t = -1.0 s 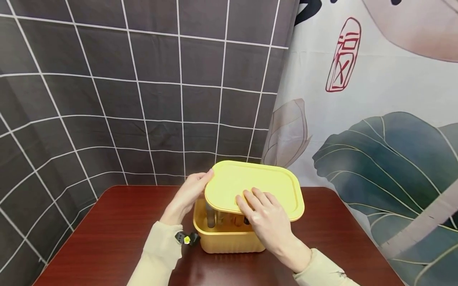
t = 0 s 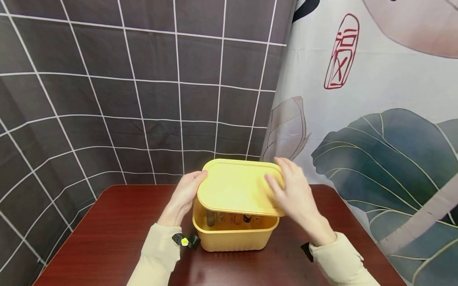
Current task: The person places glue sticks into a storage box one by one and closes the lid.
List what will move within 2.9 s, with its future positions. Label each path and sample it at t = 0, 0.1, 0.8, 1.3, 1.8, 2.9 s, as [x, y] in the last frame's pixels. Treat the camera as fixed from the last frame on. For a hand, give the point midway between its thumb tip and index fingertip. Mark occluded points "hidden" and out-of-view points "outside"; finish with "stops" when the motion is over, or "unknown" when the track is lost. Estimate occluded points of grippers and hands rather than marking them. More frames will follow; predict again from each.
yellow plastic box lid: [244, 188] [242, 187] [240, 185] [238, 194] [235, 202] hidden
left hand: [212, 176] [211, 175] [206, 174] [204, 181] [201, 190] unknown
right hand: [273, 169] [282, 164] [282, 176] [279, 181] [276, 188] unknown

